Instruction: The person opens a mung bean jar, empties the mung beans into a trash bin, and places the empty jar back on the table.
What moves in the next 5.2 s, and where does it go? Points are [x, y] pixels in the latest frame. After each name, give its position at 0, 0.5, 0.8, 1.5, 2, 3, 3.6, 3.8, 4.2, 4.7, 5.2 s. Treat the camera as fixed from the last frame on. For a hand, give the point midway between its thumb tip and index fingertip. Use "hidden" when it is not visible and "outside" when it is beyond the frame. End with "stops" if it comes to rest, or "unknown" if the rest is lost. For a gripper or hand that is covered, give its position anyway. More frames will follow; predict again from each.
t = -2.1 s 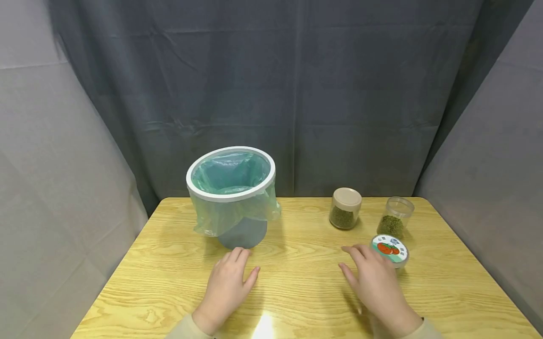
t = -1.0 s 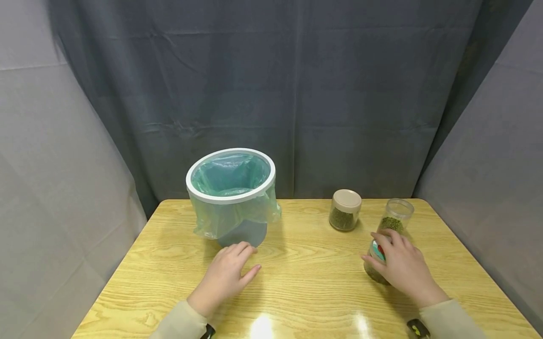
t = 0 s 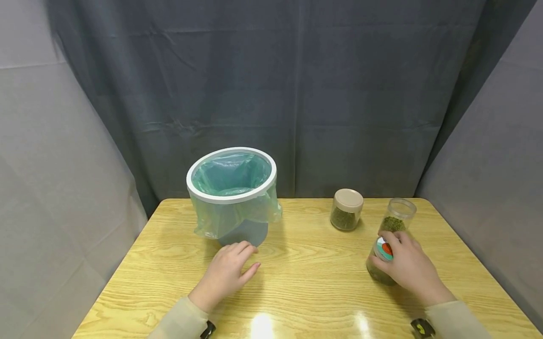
clear jar of mung beans: [383, 264] [373, 259] [361, 255] [328, 252] [310, 257] [291, 262] [287, 261] [287, 261] [287, 260] [287, 262] [289, 265]
jar lid with tomato label: [390, 250] [381, 245] [368, 242] [337, 241] [318, 245] [298, 252] [301, 250] [303, 250] [304, 252] stops
left hand: [267, 256] [273, 255] [277, 253] [291, 250] [299, 252] [306, 257] [304, 258] [303, 258] [303, 259] stops
right hand: [379, 244] [368, 239] [356, 237] [326, 236] [307, 241] [288, 250] [290, 244] [293, 244] [294, 243] [296, 244] [299, 243]

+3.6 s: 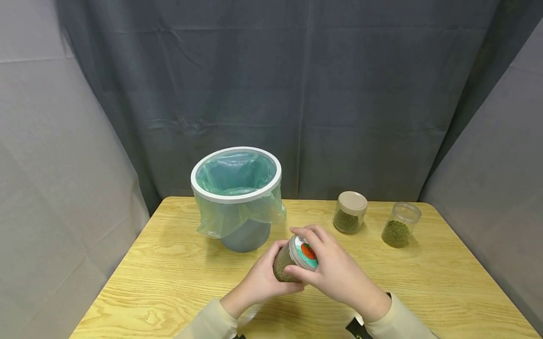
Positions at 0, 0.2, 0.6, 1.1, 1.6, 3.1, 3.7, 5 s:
clear jar of mung beans: [292, 263] [292, 263] [291, 262] [291, 264] [293, 267] [293, 275] [295, 274] [293, 280]
jar lid with tomato label: [306, 252] [308, 252] [309, 254] [309, 255] [312, 255] [312, 261] [314, 260] [310, 265]
left hand: [307, 260] [307, 260] [307, 261] [307, 263] [308, 265] [309, 273] stops
right hand: [295, 246] [297, 245] [298, 245] [300, 245] [303, 244] [305, 252] [306, 249] [303, 256]

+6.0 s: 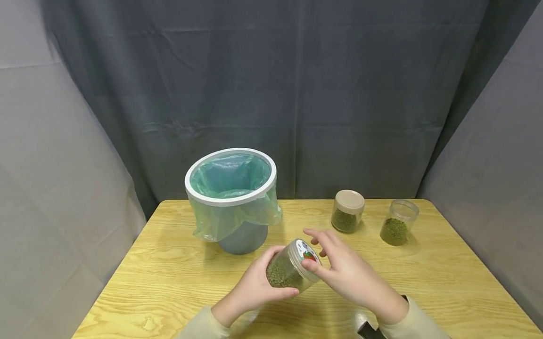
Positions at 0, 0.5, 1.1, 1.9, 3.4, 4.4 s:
right hand: [308, 243] [303, 254] [303, 262] [308, 251] [309, 264] [307, 261]

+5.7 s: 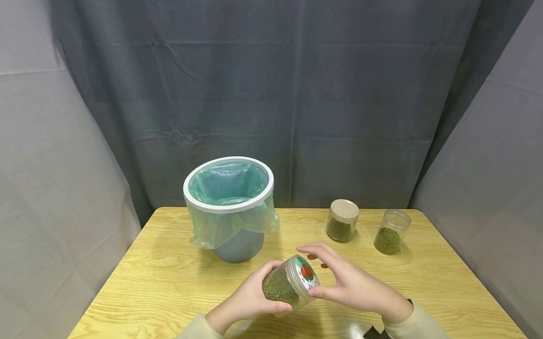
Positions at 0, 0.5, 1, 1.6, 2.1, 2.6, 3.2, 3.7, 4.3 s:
right hand: [308, 268] [305, 270] [306, 277] [306, 273] [305, 272] [304, 276] [309, 281] [304, 278] [309, 268]

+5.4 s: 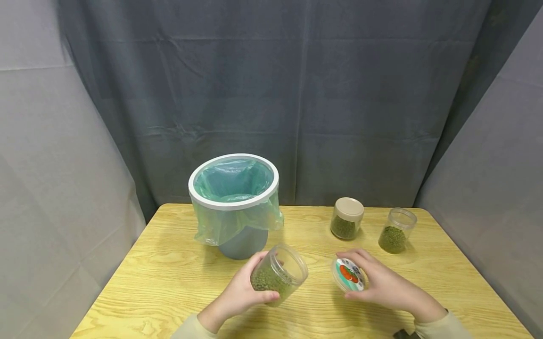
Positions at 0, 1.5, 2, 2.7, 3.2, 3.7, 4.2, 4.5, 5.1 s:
clear jar of mung beans: [279, 276] [279, 277] [278, 277] [269, 271] [261, 262] [248, 248] [239, 236] [228, 230] [215, 223]
jar lid with tomato label: [349, 276] [375, 299] stops
left hand: [286, 269] [287, 272] [285, 273] [276, 264] [270, 254] [258, 241] [249, 230] [238, 224] [225, 216]
right hand: [344, 272] [372, 298] [369, 295] [360, 262] [351, 233] [339, 213] [321, 200] [315, 191] [299, 177]

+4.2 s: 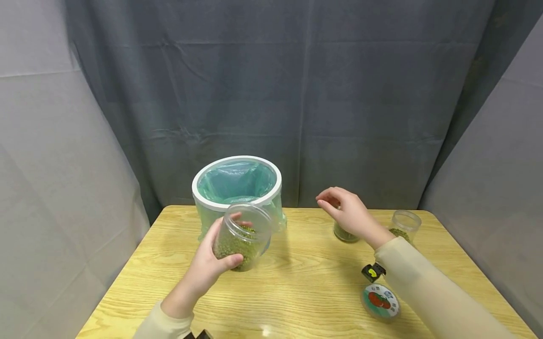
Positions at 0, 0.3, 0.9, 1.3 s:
clear jar of mung beans: [242, 237] [231, 231] [218, 225] [211, 223]
left hand: [252, 231] [241, 226] [228, 217] [222, 216]
right hand: [324, 201] [318, 192] [302, 178] [291, 174]

